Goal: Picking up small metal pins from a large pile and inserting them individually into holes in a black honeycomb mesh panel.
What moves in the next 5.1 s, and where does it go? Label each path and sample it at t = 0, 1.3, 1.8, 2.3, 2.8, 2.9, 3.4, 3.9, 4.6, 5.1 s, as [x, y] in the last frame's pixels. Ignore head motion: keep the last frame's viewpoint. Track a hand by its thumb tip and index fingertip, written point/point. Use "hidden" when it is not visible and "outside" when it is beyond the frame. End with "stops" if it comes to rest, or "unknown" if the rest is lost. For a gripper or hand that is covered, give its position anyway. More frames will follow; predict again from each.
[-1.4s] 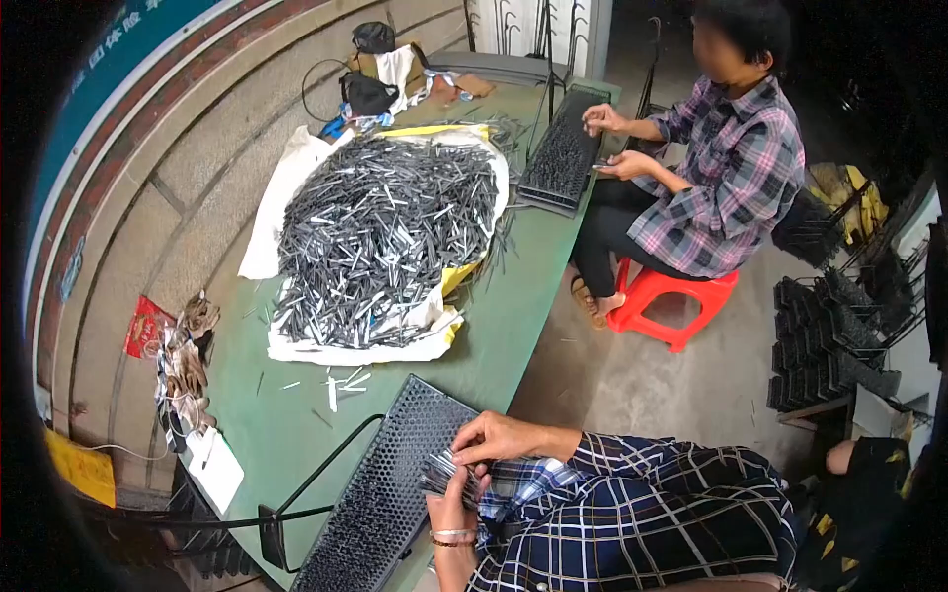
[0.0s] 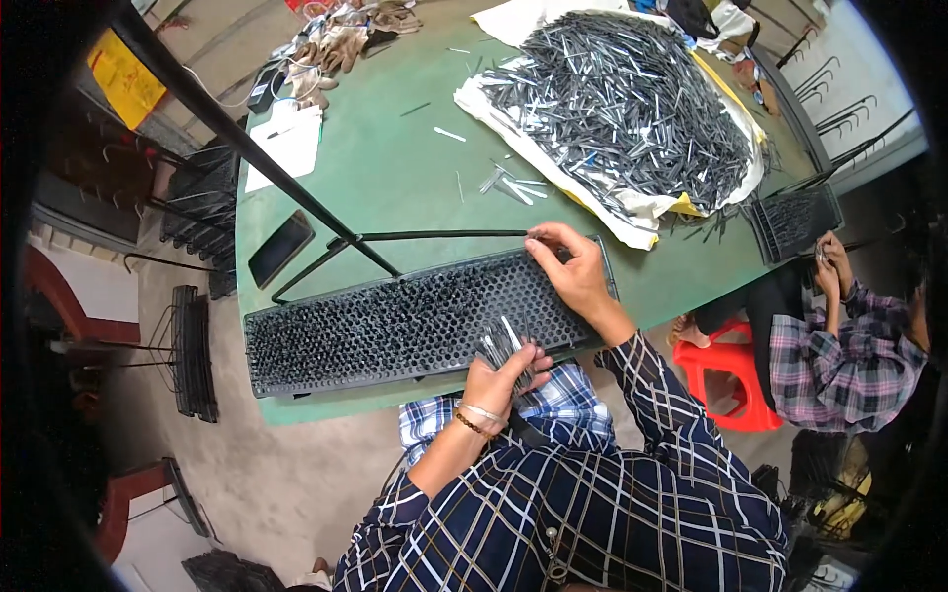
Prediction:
bundle of small metal pins: [502, 349] [516, 359] [516, 357] [521, 359] [520, 348] [519, 348] [522, 350] [520, 346] stops
left hand: [529, 346]/[533, 344] [543, 357]/[545, 356] [545, 359]/[549, 360] [546, 359]/[550, 357] [542, 346]/[546, 339] [542, 345]/[545, 340] [545, 350]/[547, 344] [542, 347]/[547, 341] [546, 336]/[550, 332] [550, 343]/[553, 338]
right hand: [532, 247]/[536, 234] [526, 260]/[531, 249] [525, 260]/[525, 251] [526, 264]/[530, 251] [549, 302]/[542, 296] [556, 276]/[550, 268] [537, 252]/[538, 240] [534, 257]/[537, 247] [550, 307]/[543, 305] [552, 244]/[551, 233]

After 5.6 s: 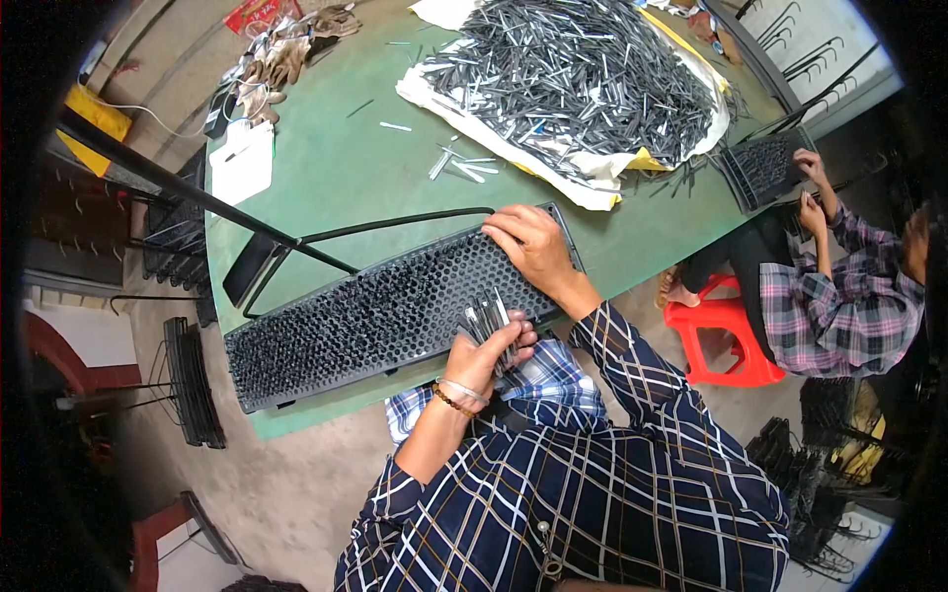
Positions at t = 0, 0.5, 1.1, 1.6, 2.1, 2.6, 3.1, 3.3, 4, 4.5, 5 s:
left hand: [515, 322]/[520, 317] [514, 320]/[520, 315] [516, 324]/[517, 312] [516, 327]/[518, 314] [498, 314]/[508, 301] [514, 327]/[520, 314] [513, 322]/[517, 315] [524, 330]/[530, 323] [527, 333]/[533, 328] [530, 335]/[536, 330] [519, 324]/[528, 318]
right hand: [494, 234]/[495, 223] [498, 237]/[496, 225] [501, 234]/[500, 226] [504, 226]/[506, 222] [529, 342]/[520, 327] [511, 300]/[508, 299] [525, 226]/[520, 218] [511, 217]/[507, 207] [501, 235]/[493, 218] stops

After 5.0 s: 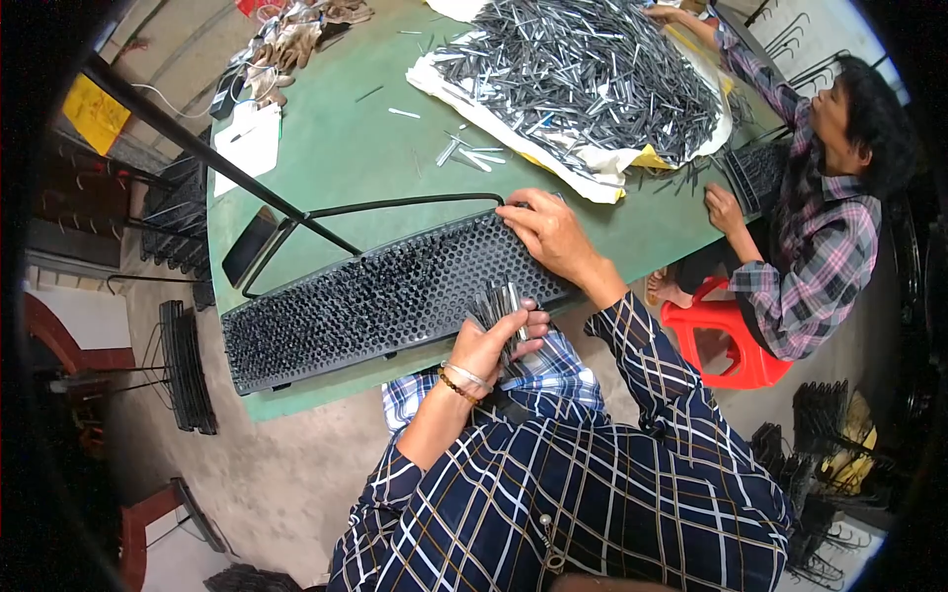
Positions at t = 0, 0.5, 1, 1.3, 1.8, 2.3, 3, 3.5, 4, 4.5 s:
bundle of small metal pins: [499, 312] [490, 296] [497, 293] [492, 292] [494, 292] [496, 293] [503, 302] stops
left hand: [523, 309]/[532, 305] [519, 296]/[526, 285] [525, 293]/[532, 289] [513, 283]/[524, 281] [521, 295]/[524, 287] [516, 292]/[517, 286] [530, 304]/[530, 297] stops
right hand: [513, 223]/[504, 208] [513, 277]/[510, 275] [530, 272]/[524, 265] [550, 265]/[549, 250] [540, 280]/[540, 269] [542, 223]/[539, 219] [526, 207]/[526, 195] [522, 214]/[524, 200] [527, 214]/[532, 204] [532, 217]/[534, 208]

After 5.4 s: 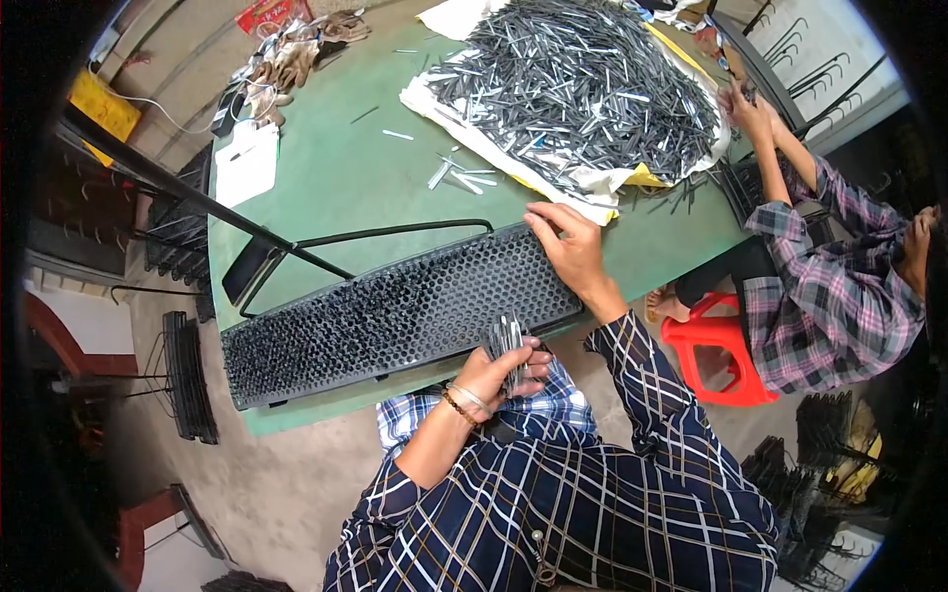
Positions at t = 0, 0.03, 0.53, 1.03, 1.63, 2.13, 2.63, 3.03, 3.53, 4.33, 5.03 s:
bundle of small metal pins: [507, 340] [507, 340] [500, 342] [496, 335] [508, 327] [505, 326] [496, 317] [510, 338] [506, 338] [497, 330] [497, 318]
left hand: [527, 346]/[536, 344] [527, 347]/[536, 345] [524, 346]/[530, 343] [518, 335]/[525, 329] [528, 333]/[532, 329] [525, 332]/[529, 326] [522, 322]/[526, 317] [532, 339]/[541, 340] [530, 340]/[537, 339] [519, 331]/[528, 327] [518, 319]/[526, 313]
right hand: [532, 220]/[533, 208] [531, 222]/[532, 210] [525, 235]/[527, 224] [515, 295]/[509, 284] [560, 218]/[556, 213] [543, 226]/[544, 217] [524, 296]/[519, 289] [555, 211]/[558, 197] [541, 226]/[543, 215] [541, 226]/[542, 217] [532, 282]/[528, 278]

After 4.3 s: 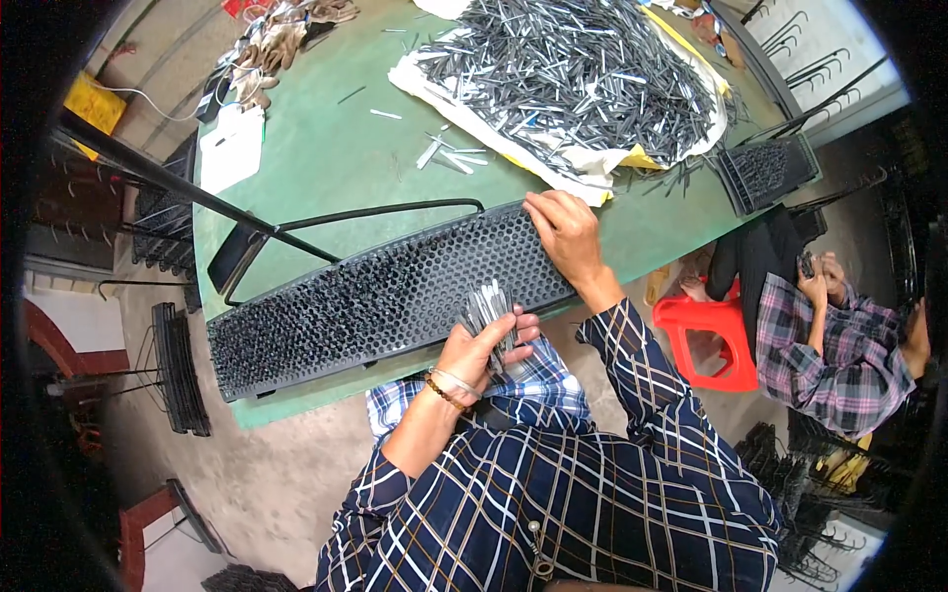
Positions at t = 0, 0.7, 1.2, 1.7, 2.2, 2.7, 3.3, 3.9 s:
bundle of small metal pins: [489, 314] [489, 302] [498, 323] [493, 317] [484, 321] [483, 322] [448, 320] [434, 323]
left hand: [512, 315]/[520, 311] [511, 303]/[518, 296] [520, 323]/[525, 315] [513, 321]/[519, 316] [504, 321]/[513, 316] [506, 329]/[513, 317] [473, 326]/[480, 311] [455, 326]/[460, 312]
right hand: [534, 207]/[535, 198] [525, 265]/[520, 261] [546, 202]/[548, 183] [545, 205]/[546, 196] [545, 205]/[551, 204] [542, 205]/[552, 206] [466, 302]/[466, 300] [459, 301]/[454, 295]

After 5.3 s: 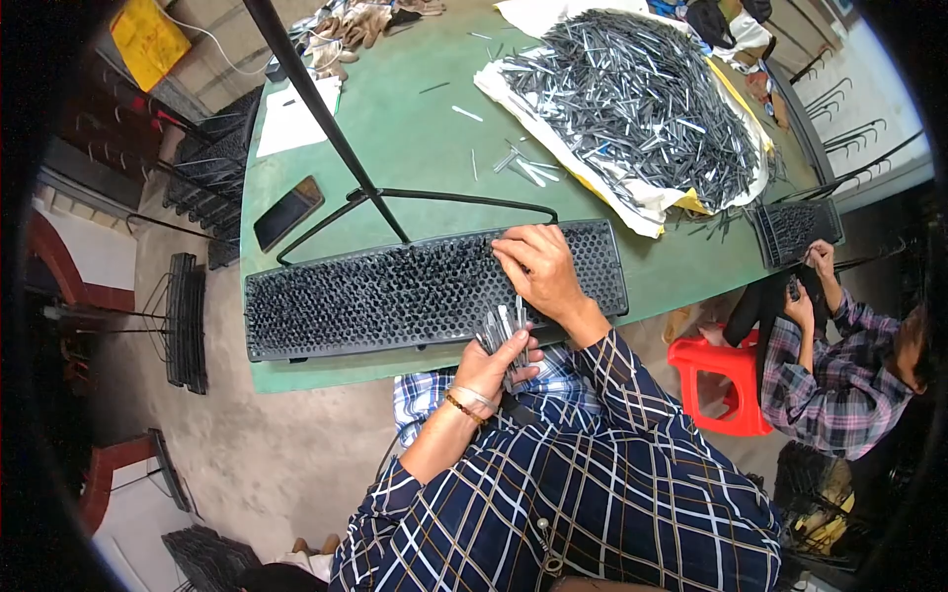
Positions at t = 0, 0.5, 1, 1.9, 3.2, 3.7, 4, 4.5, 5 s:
bundle of small metal pins: hidden [500, 326] [500, 324] [510, 338] stops
right hand: [503, 256]/[501, 245] [515, 296]/[513, 294] [522, 304]/[517, 299] [533, 242]/[527, 231] [533, 244]/[528, 236] [531, 235]/[527, 226] [532, 235]/[528, 225] [528, 243]/[526, 226] [530, 247]/[528, 233]

